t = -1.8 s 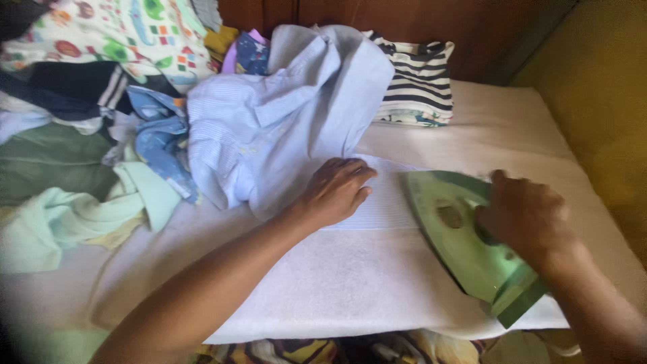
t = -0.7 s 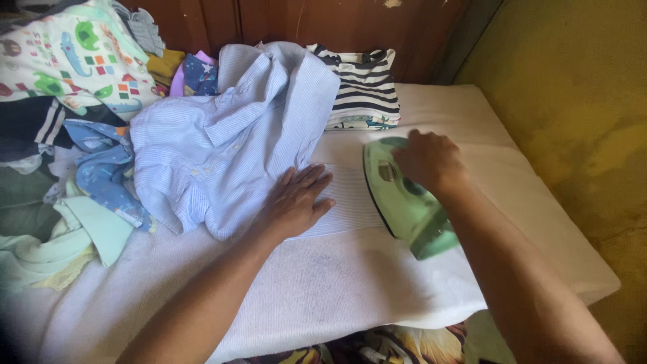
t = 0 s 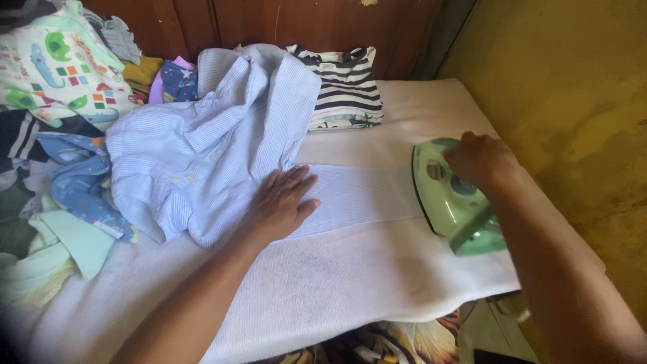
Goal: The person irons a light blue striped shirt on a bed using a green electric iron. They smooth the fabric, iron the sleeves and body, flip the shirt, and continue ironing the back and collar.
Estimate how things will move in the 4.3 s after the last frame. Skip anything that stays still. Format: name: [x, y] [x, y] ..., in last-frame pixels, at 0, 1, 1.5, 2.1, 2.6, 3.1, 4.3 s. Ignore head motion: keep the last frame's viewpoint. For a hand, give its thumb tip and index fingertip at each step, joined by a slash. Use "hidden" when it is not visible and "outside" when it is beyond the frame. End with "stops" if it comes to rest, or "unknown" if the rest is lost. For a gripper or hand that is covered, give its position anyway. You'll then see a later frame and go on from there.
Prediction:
green electric iron: [457, 196] [438, 247] [394, 223] [370, 211] [355, 204] [341, 208] [294, 227]
left hand: [316, 203]/[311, 178] [291, 214]/[284, 186] [288, 212]/[278, 185] [285, 212]/[271, 181] [282, 209]/[264, 175] [278, 210]/[259, 175] [225, 187]/[228, 167]
right hand: [447, 152]/[470, 152] [406, 197]/[427, 189] [367, 186]/[381, 173] [345, 180]/[358, 165] [332, 175]/[344, 159] [320, 184]/[329, 167] [279, 217]/[283, 190]

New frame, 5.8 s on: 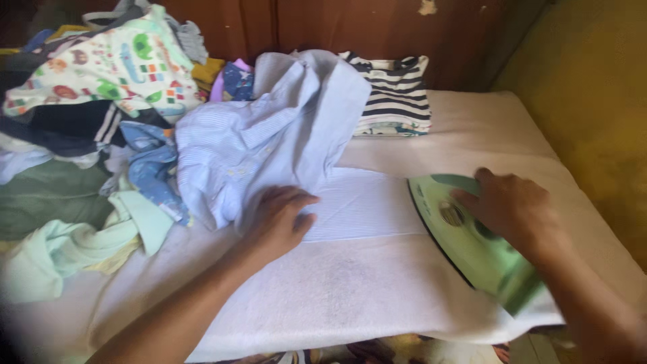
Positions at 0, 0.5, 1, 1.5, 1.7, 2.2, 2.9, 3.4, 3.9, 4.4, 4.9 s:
green electric iron: [473, 241] [460, 234] [510, 228] [559, 225] [585, 210] [585, 210] [585, 210] [585, 210] [585, 210] [570, 221] [494, 225]
light blue striped shirt: [271, 147] [277, 146] [273, 146] [277, 144] [287, 140] [285, 139] [295, 186] [343, 201] [331, 208] [323, 209] [321, 211]
left hand: [311, 219]/[314, 202] [391, 213]/[383, 184] [387, 214]/[381, 184] [369, 228]/[368, 193] [329, 239]/[338, 205] [284, 210]/[289, 196] [217, 113]/[214, 99] [352, 144]/[348, 140] [331, 151]/[325, 148] [334, 169]/[325, 154] [330, 174]/[323, 159]
right hand: [455, 193]/[481, 188] [441, 188]/[469, 185] [492, 183]/[521, 184] [547, 184]/[569, 168] [493, 229]/[484, 204] [491, 205]/[487, 193] [540, 187]/[533, 178] [564, 211]/[568, 189] [555, 207]/[549, 187] [569, 205]/[588, 180] [502, 210]/[504, 176]

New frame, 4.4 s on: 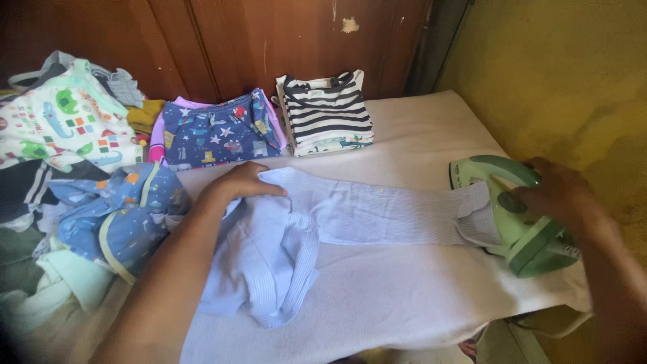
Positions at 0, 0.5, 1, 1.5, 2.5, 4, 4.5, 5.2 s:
green electric iron: [514, 210] [425, 233] [335, 199] [363, 244] [348, 201] [398, 228] [467, 246] [444, 241]
light blue striped shirt: [278, 238] [277, 240] [279, 253] [281, 252] [280, 251] [264, 230] [256, 242] [253, 245]
left hand: [281, 196]/[274, 181] [278, 201]/[273, 186] [277, 188]/[270, 182] [276, 182]/[269, 179] [271, 181]/[267, 177] [349, 164]/[345, 163] [376, 210]/[361, 181] [374, 211]/[359, 182]
right hand: [511, 194]/[525, 167] [432, 216]/[431, 181] [340, 183]/[336, 156] [368, 223]/[360, 192] [351, 184]/[359, 161] [406, 209]/[406, 182] [475, 227]/[494, 206] [454, 220]/[465, 201]

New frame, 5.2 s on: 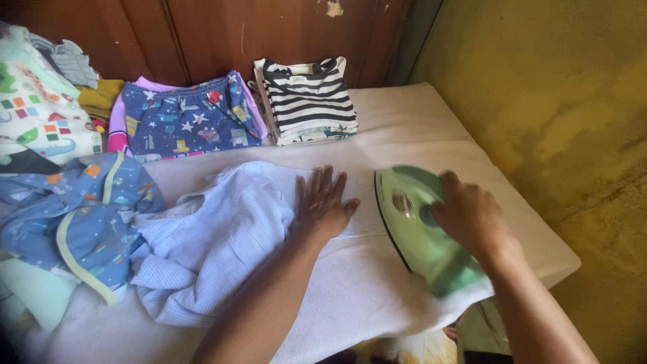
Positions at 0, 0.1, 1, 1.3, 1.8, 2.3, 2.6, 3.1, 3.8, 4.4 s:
green electric iron: [427, 227] [416, 206] [452, 231] [373, 224] [329, 213] [305, 188] [337, 225] [306, 192] [317, 203] [442, 227]
light blue striped shirt: [233, 238] [232, 234] [260, 246] [252, 257] [243, 258] [247, 257] [247, 257] [248, 258] [245, 252] [250, 244]
left hand: [357, 200]/[342, 171] [358, 199]/[342, 171] [313, 226]/[294, 176] [296, 234]/[264, 170] [296, 228]/[255, 161] [294, 228]/[251, 163] [295, 229]/[253, 164] [296, 229]/[252, 165] [290, 230]/[254, 169] [315, 221]/[297, 166]
right hand: [435, 207]/[444, 189] [425, 186]/[435, 168] [455, 214]/[455, 186] [379, 206]/[374, 186] [341, 195]/[336, 176] [314, 170]/[310, 148] [348, 206]/[345, 185] [314, 174]/[316, 150] [323, 186]/[330, 160] [449, 207]/[459, 192]

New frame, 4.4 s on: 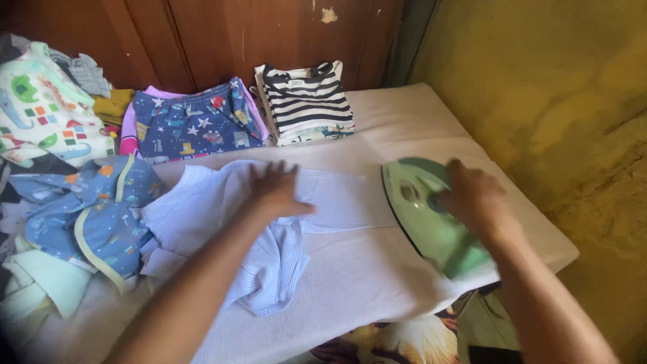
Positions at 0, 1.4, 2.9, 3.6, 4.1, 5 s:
green electric iron: [433, 214] [459, 96] [484, 130] stops
light blue striped shirt: [253, 238] [240, 219] [245, 166] [253, 150] [133, 115] [138, 226]
left hand: [314, 214]/[296, 163] [357, 206]/[338, 173] [189, 68]/[201, 47] [141, 69]/[118, 30] outside [277, 222]/[277, 180]
right hand: [441, 196]/[452, 181] [468, 113]/[487, 107] [284, 224]/[277, 204] [315, 165]/[313, 150] [374, 95]/[366, 91] [372, 229]/[389, 215]

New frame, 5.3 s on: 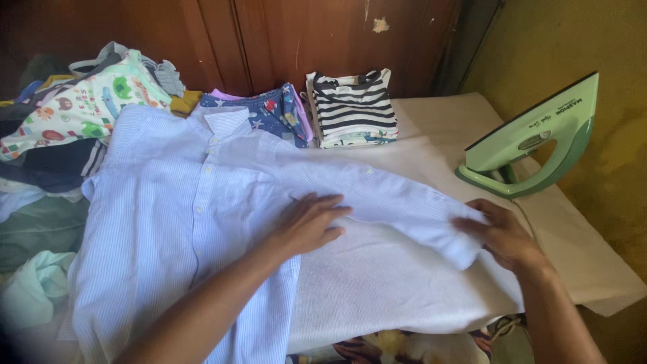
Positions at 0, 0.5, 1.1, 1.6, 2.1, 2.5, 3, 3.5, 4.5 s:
green electric iron: [533, 140] [533, 140] [515, 130] [416, 219] [366, 199] [327, 185] [319, 198] [310, 186] [295, 185]
light blue striped shirt: [207, 212] [202, 220] [202, 217] [200, 214] [202, 213] [199, 212] [195, 220] [196, 221] [196, 225]
left hand: [340, 232]/[347, 210] [358, 239]/[352, 232] [354, 246]/[353, 205] [320, 196]/[317, 191] [322, 165]/[324, 157] [287, 167]/[284, 155] [285, 208]/[280, 195] [282, 206]/[274, 199] [280, 216]/[275, 211]
right hand: [457, 223]/[461, 214] [485, 247]/[490, 229] [522, 164]/[537, 160] [433, 219]/[433, 204] [388, 199]/[394, 187] [344, 165]/[345, 155] [343, 176]/[343, 163] [325, 157]/[327, 146] [317, 161]/[324, 148]

